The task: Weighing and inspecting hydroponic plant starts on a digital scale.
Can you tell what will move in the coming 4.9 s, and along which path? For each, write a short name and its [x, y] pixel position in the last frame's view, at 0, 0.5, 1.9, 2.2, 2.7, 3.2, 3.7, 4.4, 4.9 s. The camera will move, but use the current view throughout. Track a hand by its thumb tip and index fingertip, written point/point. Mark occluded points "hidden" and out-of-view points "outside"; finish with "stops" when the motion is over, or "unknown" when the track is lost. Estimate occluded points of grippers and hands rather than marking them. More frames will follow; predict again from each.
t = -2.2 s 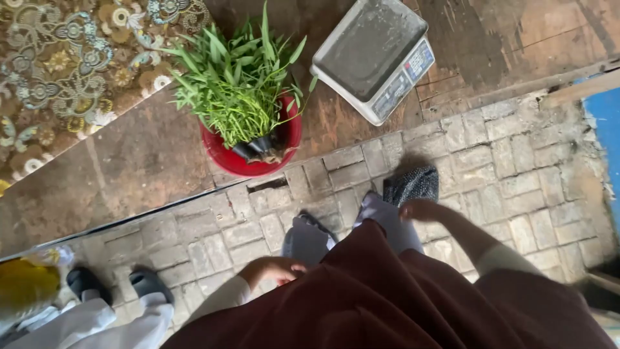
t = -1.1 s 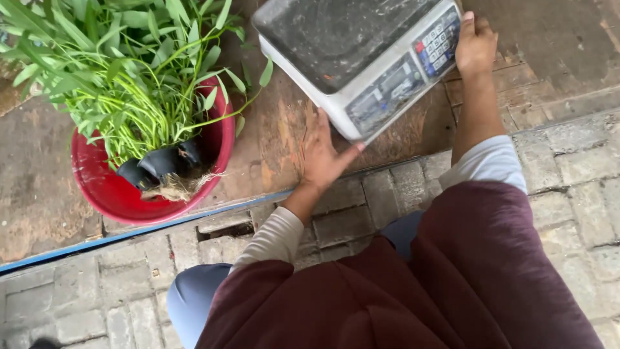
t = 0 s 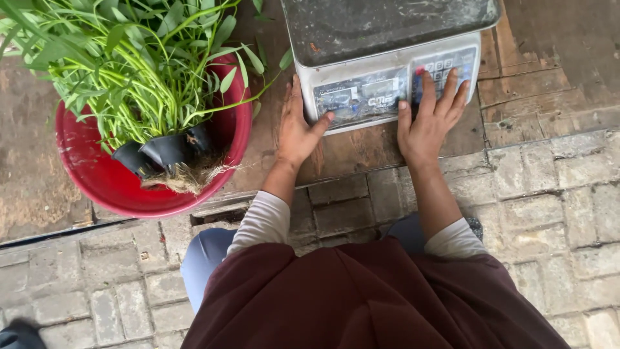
left hand: [333, 116]/[293, 76] [328, 115]/[295, 74] [328, 115]/[297, 77] [330, 117]/[300, 88] [335, 123]/[297, 91] [335, 131]/[299, 91] stops
right hand: [403, 100]/[428, 75] [409, 97]/[435, 75] [405, 99]/[423, 75] [407, 99]/[422, 74] [434, 87]/[467, 70] [448, 84]/[484, 71] [445, 88]/[481, 75] [425, 100]/[432, 79] [415, 99]/[430, 75]

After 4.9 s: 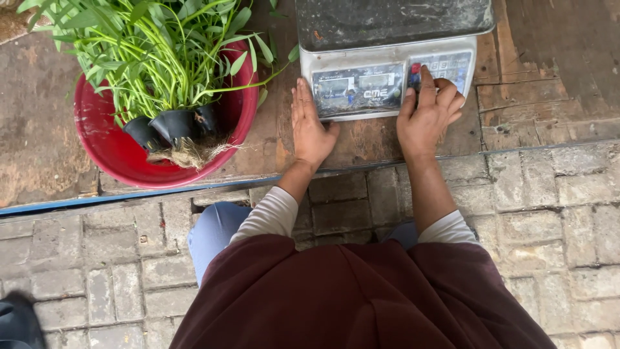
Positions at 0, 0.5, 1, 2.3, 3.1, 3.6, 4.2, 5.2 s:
left hand: [332, 121]/[299, 80] [333, 120]/[299, 79] [357, 109]/[324, 67] [359, 110]/[326, 74] [352, 114]/[319, 80] [351, 114]/[319, 81] [345, 114]/[318, 83] [343, 114]/[316, 83]
right hand: [411, 93]/[425, 70] [405, 92]/[424, 72] [461, 70]/[493, 45] [447, 93]/[495, 71] [411, 95]/[445, 69] [407, 95]/[438, 70] [408, 94]/[432, 70] [408, 95]/[430, 71]

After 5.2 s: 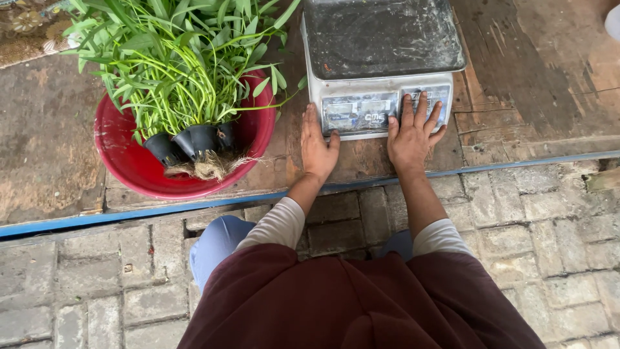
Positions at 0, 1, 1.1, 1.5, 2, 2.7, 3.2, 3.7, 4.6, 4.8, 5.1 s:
left hand: [334, 134]/[310, 104] [333, 134]/[310, 106] [333, 133]/[310, 105] [333, 133]/[310, 104] [334, 133]/[312, 106] [334, 135]/[311, 106] [320, 94]/[317, 85] [322, 63]/[322, 61] [310, 171]/[307, 169] [310, 171]/[308, 168] [305, 171]/[306, 163]
right hand: [391, 117]/[408, 98] [395, 114]/[406, 98] [395, 114]/[406, 98] [393, 120]/[407, 102] [379, 147]/[386, 147] [379, 148]/[385, 153] [380, 148]/[385, 155] [380, 148]/[386, 155] [373, 57]/[380, 55] [352, 94]/[348, 92] [314, 159]/[311, 150]

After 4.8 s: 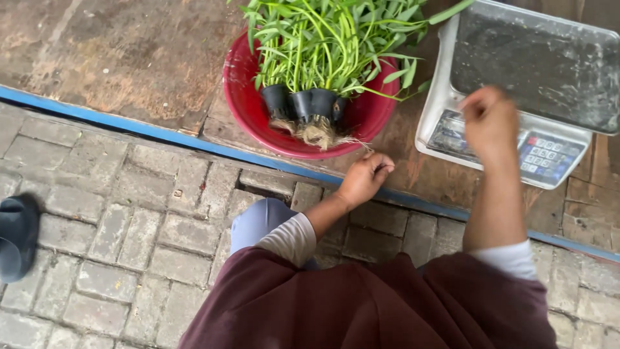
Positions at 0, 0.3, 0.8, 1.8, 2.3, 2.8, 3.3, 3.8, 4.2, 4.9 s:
leafy plant in black net pot: [325, 77] [325, 77] [325, 77] [325, 77] [325, 77] [325, 77] [325, 77] [334, 81] [345, 69] [329, 71]
right hand: [467, 111]/[463, 108] [396, 159]/[396, 149] [394, 159]/[397, 153] [419, 91]/[419, 84] [394, 10]/outside [404, 29]/[413, 10] [363, 142]/[363, 139] [323, 129]/[348, 125] [345, 114]/[358, 109] [323, 121]/[341, 113]

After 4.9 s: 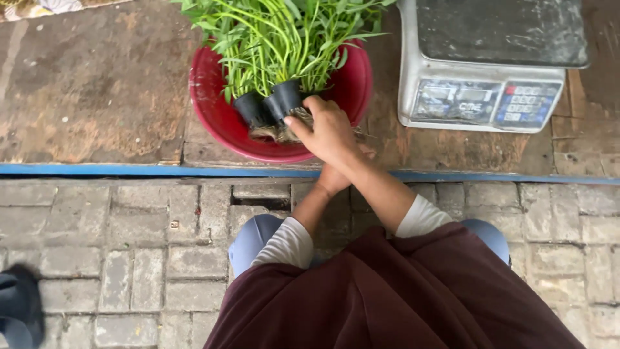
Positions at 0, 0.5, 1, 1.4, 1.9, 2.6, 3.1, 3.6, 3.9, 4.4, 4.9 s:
leafy plant in black net pot: [281, 69] [289, 70] [305, 75] stops
left hand: [369, 162]/[371, 153] [367, 160]/[367, 156] [377, 170]/[378, 162] [385, 166]/[386, 163] [387, 165]/[389, 163] [387, 167]/[390, 163] [387, 167]/[390, 163] [386, 167]/[388, 164] [387, 171]/[388, 168] stops
right hand: [289, 120]/[306, 107] [291, 127]/[308, 101] [377, 182]/[379, 174] [397, 178]/[400, 171] [395, 181]/[398, 174] [394, 182]/[397, 175] [393, 181]/[396, 176] [394, 181]/[396, 175] [395, 180]/[398, 174] [396, 175]/[398, 171] [395, 173]/[398, 170]

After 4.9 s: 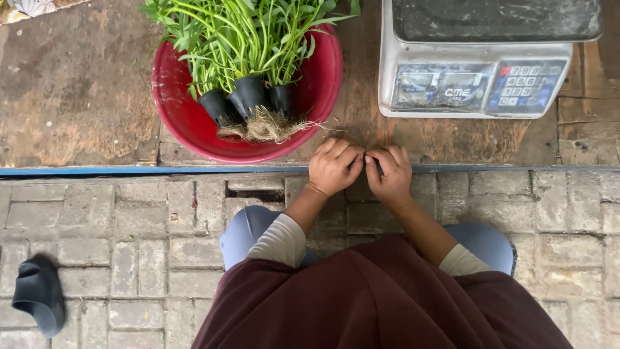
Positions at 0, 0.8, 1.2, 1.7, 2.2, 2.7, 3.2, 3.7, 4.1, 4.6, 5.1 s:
leafy plant in black net pot: [246, 64] [246, 64] [250, 52] [261, 25] [248, 42] [243, 39] [234, 35] [261, 46] [236, 46] [220, 55] [210, 49]
left hand: [360, 156]/[360, 152] [365, 156]/[361, 141] [346, 181]/[354, 170] [254, 62]/[258, 49] [266, 65]/[256, 50] [263, 62]/[259, 49] [254, 59]/[235, 32] [282, 72]/[277, 52] [250, 74]/[253, 48] [228, 88]/[248, 51] [230, 74]/[230, 37]
right hand: [368, 156]/[370, 153] [320, 108]/[324, 104] [271, 101]/[283, 93] [286, 79]/[289, 67] [293, 89]/[287, 66] [298, 88]/[291, 76] [309, 71]/[306, 64] outside outside outside unknown

